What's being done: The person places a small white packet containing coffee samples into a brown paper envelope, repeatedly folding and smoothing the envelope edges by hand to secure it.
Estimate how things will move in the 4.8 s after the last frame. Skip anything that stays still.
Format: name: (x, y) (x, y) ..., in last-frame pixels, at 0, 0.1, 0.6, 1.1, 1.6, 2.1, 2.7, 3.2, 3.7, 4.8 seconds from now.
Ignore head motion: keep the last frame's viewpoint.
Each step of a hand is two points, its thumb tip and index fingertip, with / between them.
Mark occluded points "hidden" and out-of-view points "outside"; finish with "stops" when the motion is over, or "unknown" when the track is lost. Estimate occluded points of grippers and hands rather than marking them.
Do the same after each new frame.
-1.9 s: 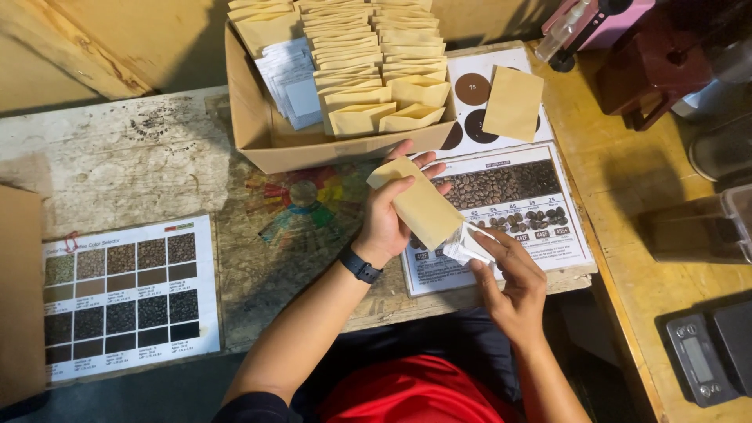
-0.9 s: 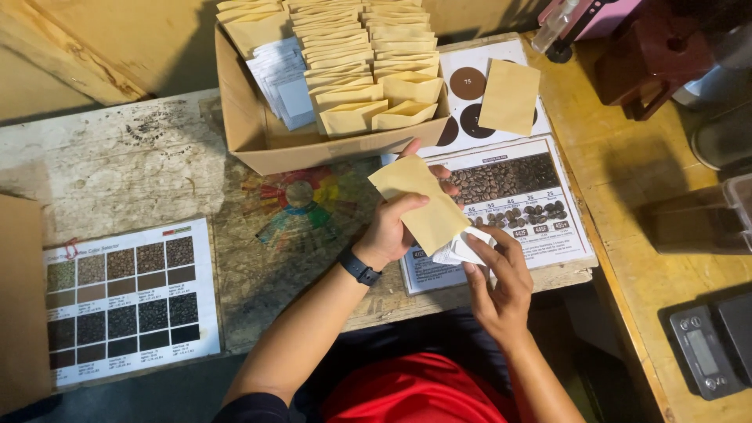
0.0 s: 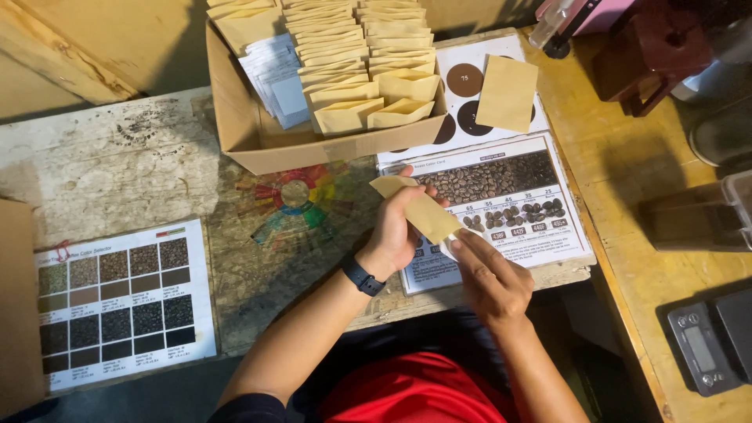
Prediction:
brown paper envelope: (419, 209) (420, 209) (420, 208) (420, 206) (418, 207) (419, 205) (418, 202) (430, 181) (418, 176) (430, 164)
small white coffee packet: (451, 246) (454, 245) (462, 238) (466, 233) (469, 232) (474, 229) (472, 225) (461, 240) (446, 242) (464, 223)
left hand: (421, 182)/(434, 184) (423, 181)/(435, 184) (421, 180)/(433, 179) (422, 182)/(428, 175) (416, 176)/(426, 180) (414, 185)/(401, 167) (410, 180)/(395, 164) (440, 189)/(409, 148) (440, 199)/(427, 183) (445, 184)/(457, 168)
right hand: (457, 250)/(447, 243) (466, 248)/(453, 244) (475, 255)/(452, 242) (474, 242)/(463, 239) (466, 251)/(449, 245) (460, 241)/(453, 233) (464, 241)/(455, 240) (485, 222)/(490, 220) (461, 219)/(469, 218) (467, 211)/(475, 209)

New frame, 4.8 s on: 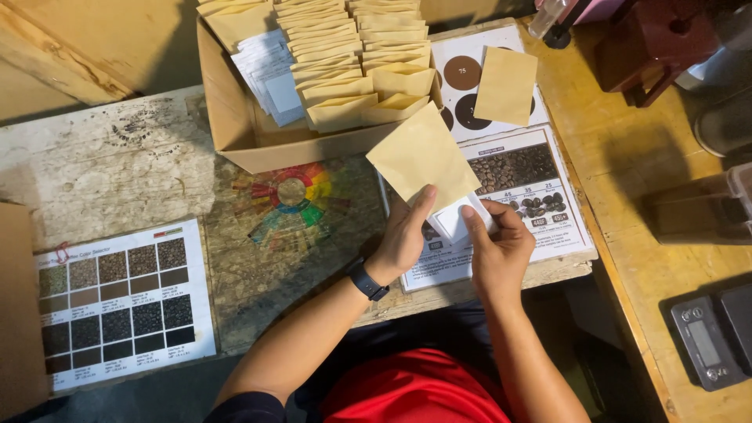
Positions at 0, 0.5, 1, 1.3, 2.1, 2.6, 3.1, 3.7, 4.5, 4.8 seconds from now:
brown paper envelope: (423, 161) (426, 165) (437, 175) (440, 183) (409, 186) (404, 190) (406, 188) (416, 193) (445, 178) (416, 185)
small white coffee packet: (459, 220) (475, 219) (483, 220) (485, 223) (437, 242) (443, 246) (450, 243) (456, 239) (479, 233) (453, 241)
left hand: (439, 181)/(451, 164) (443, 185)/(458, 172) (460, 191)/(467, 188) (459, 205)/(461, 229) (417, 179)/(437, 160) (417, 189)/(420, 155) (421, 189)/(416, 157) (430, 187)/(422, 164) (445, 199)/(446, 163) (441, 204)/(445, 163)
right hand: (462, 207)/(471, 205) (469, 207)/(487, 194) (475, 208)/(486, 198) (482, 195)/(483, 187) (437, 223)/(432, 224) (442, 224)/(442, 231) (445, 218)/(446, 229) (451, 225)/(455, 224) (480, 198)/(477, 197) (454, 212)/(447, 208)

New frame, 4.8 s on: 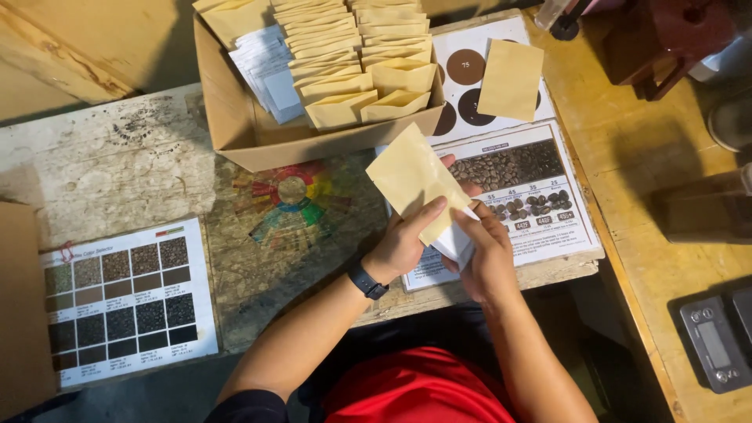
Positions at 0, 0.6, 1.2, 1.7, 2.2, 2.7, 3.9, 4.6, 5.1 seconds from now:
brown paper envelope: (418, 182) (403, 169) (403, 177) (407, 186) (408, 188) (406, 188) (401, 181) (412, 193) (412, 196)
small white coffee packet: (456, 240) (442, 232) (440, 236) (440, 237) (441, 237) (431, 240) (426, 238) hidden hidden
left hand: (444, 202)/(449, 160) (444, 211)/(461, 181) (422, 222)/(448, 145) (427, 215)/(446, 155) (427, 221)/(448, 155) (416, 209)/(441, 147) (417, 207)/(433, 139) (419, 216)/(442, 144) (424, 211)/(455, 149)
right hand: (457, 210)/(450, 206) (442, 236)/(441, 222) (443, 237)/(441, 220) (437, 232)/(438, 217) (444, 233)/(445, 221) (432, 238)/(436, 224) (437, 227)/(430, 219) (447, 226)/(439, 218) (443, 232)/(436, 222)

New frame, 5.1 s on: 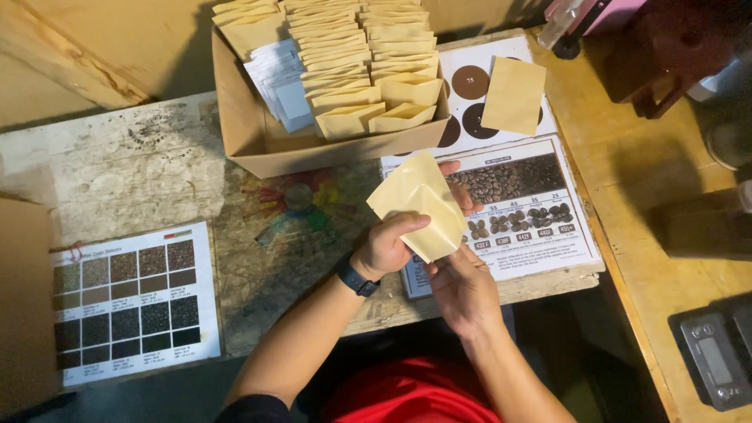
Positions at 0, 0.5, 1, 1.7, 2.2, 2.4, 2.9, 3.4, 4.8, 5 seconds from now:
brown paper envelope: (418, 206) (440, 201) (409, 212) (408, 204) (420, 218) (419, 216) (450, 219) (475, 201) (475, 223) (476, 217)
left hand: (430, 220)/(461, 162) (446, 221)/(465, 177) (406, 194)/(417, 155) (414, 200)/(432, 157) (430, 200)/(451, 168) (434, 197)/(455, 176) (444, 208)/(439, 163) (463, 212)/(455, 199) (487, 233)/(455, 237) (480, 224)/(457, 240)
right hand: (448, 242)/(440, 232) (464, 231)/(476, 215) (437, 239)/(426, 244) (438, 239)/(427, 235) (449, 250)/(448, 262) (446, 244)/(443, 250) (468, 232)/(462, 236) (509, 221)/(542, 195) (481, 222)/(468, 235) (477, 225)/(466, 242)

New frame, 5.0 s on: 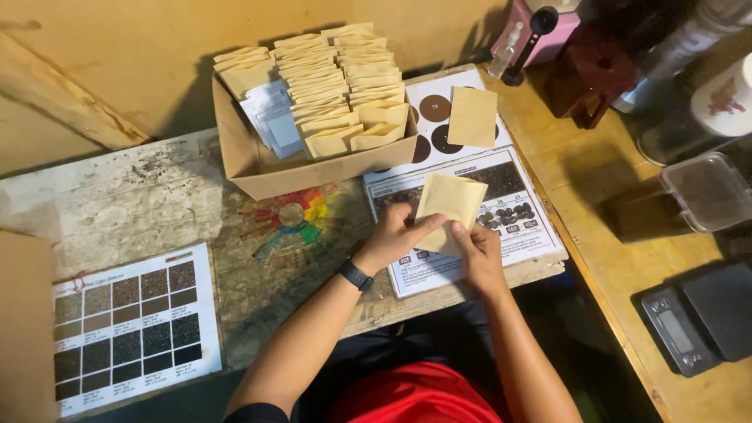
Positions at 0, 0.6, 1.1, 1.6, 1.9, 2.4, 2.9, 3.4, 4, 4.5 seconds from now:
brown paper envelope: (449, 214) (452, 233) (443, 237) (453, 237) (465, 228) (453, 210) (452, 226) (439, 241) (449, 214) (421, 203)
left hand: (451, 217)/(434, 234) (443, 234)/(427, 247) (435, 226)/(420, 246) (459, 247)/(440, 258) (466, 243)/(441, 254) (447, 232)/(431, 250) (448, 236)/(429, 251) (433, 224)/(412, 247) (435, 229)/(410, 239) (401, 208)/(385, 205)
right hand: (451, 222)/(444, 239) (455, 221)/(449, 247) (444, 228)/(448, 255) (455, 219)/(451, 246) (476, 209)/(460, 232) (446, 230)/(446, 261) (458, 228)/(450, 254) (456, 231)/(454, 258) (465, 215)/(472, 210) (421, 200)/(431, 195)

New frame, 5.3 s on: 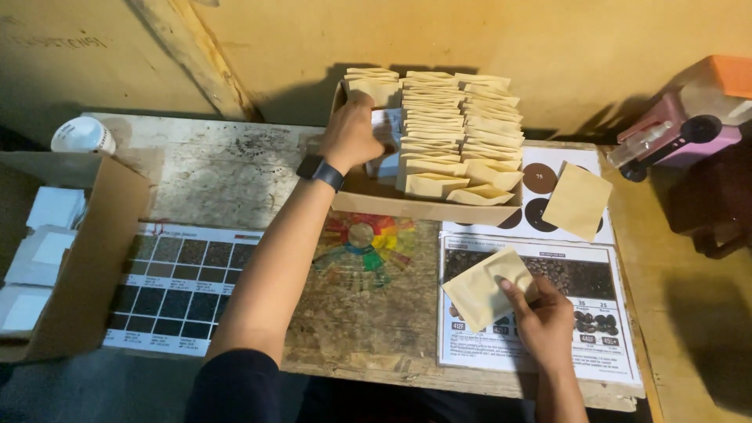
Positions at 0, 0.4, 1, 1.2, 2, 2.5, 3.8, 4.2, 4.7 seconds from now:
brown paper envelope: (490, 288) (492, 290) (492, 291) (492, 292) (518, 258) (395, 98) (366, 97) (358, 93) (370, 96)
stack of white packets: (385, 141) (388, 144) (387, 151) (387, 152) (384, 172) (388, 172) (378, 169) (367, 162) (376, 165)
left hand: (372, 144)/(371, 117) (367, 152)/(384, 112) (368, 150)/(377, 143) (369, 148)/(379, 137) (364, 170)/(375, 167) (369, 173)/(372, 164) (357, 148)/(361, 158) (358, 136)/(360, 135) (369, 146)/(367, 146)
right hand: (504, 289)/(510, 305) (504, 289)/(505, 289) (504, 290)/(504, 287) (504, 291)/(504, 290) (532, 272)/(548, 294) (420, 107)/(421, 88) (389, 116)/(388, 97) (382, 128)/(381, 123) (405, 98)/(392, 82)

